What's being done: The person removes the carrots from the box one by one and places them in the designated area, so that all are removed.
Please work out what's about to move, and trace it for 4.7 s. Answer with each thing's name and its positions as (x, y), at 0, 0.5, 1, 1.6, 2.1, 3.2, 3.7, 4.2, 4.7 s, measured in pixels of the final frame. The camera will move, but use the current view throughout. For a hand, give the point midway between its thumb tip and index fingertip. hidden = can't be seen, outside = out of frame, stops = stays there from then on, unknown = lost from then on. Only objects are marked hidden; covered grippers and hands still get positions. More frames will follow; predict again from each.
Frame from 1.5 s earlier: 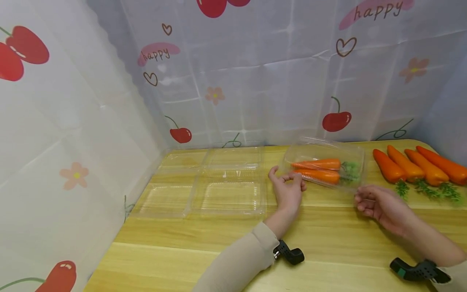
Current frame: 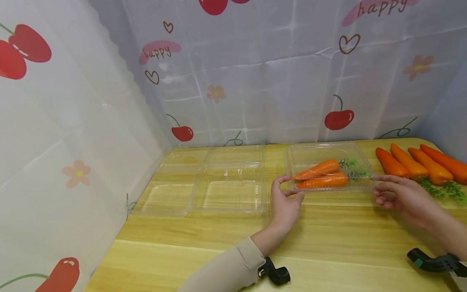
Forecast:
right hand: (377, 180) (380, 186) (381, 187) (380, 191) (380, 189) (386, 182) (391, 164) (385, 137) (379, 112)

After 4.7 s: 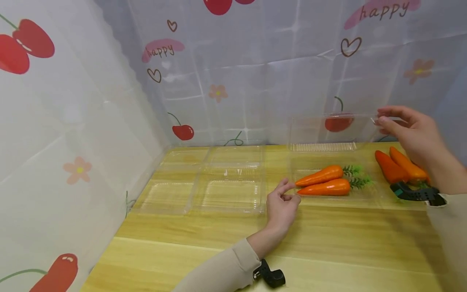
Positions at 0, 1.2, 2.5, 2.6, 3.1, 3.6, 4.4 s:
clear plastic clamshell box: (333, 166) (331, 165) (332, 174) (332, 174) (332, 178) stops
orange carrot with green top: (325, 174) (326, 179) (329, 185) stops
orange carrot with green top: (329, 188) (331, 192) (335, 200) stops
right hand: (380, 114) (358, 103) (356, 137) (356, 139) (353, 152) unknown

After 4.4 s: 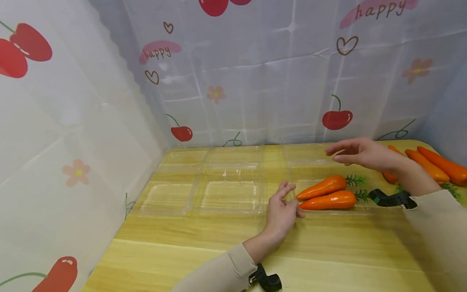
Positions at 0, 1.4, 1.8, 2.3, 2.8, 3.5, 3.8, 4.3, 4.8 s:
orange carrot with green top: (327, 186) (326, 188) (326, 188) (328, 184) (335, 168) (374, 165) (388, 169) (409, 180) (424, 191)
right hand: (332, 156) (328, 186) (328, 188) (331, 183) (337, 169) (377, 163) (393, 166) (413, 174) (428, 183)

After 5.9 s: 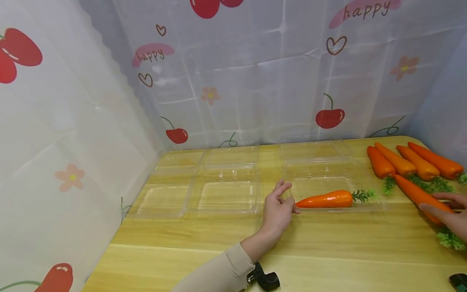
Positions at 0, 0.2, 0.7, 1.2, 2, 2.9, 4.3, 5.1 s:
orange carrot with green top: (329, 200) (329, 200) (329, 200) (329, 200) (329, 200) (329, 200) (329, 197) (335, 182)
right hand: (436, 196) (436, 195) (435, 189) (394, 175) (356, 185) (341, 186) (333, 199) (334, 181)

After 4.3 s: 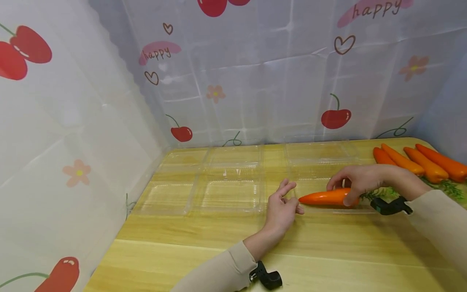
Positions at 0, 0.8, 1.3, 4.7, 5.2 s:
orange carrot with green top: (334, 198) (341, 183) (357, 171) hidden hidden
right hand: (339, 200) (340, 182) (357, 171) unknown

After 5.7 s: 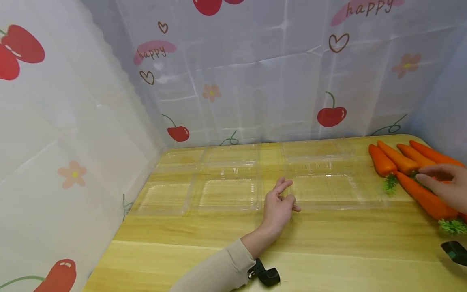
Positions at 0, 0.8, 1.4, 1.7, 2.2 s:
clear plastic clamshell box: (326, 174) (326, 175) (321, 175) (318, 172) (311, 172)
left hand: (295, 189) (294, 191) (291, 188) (284, 182) (273, 181)

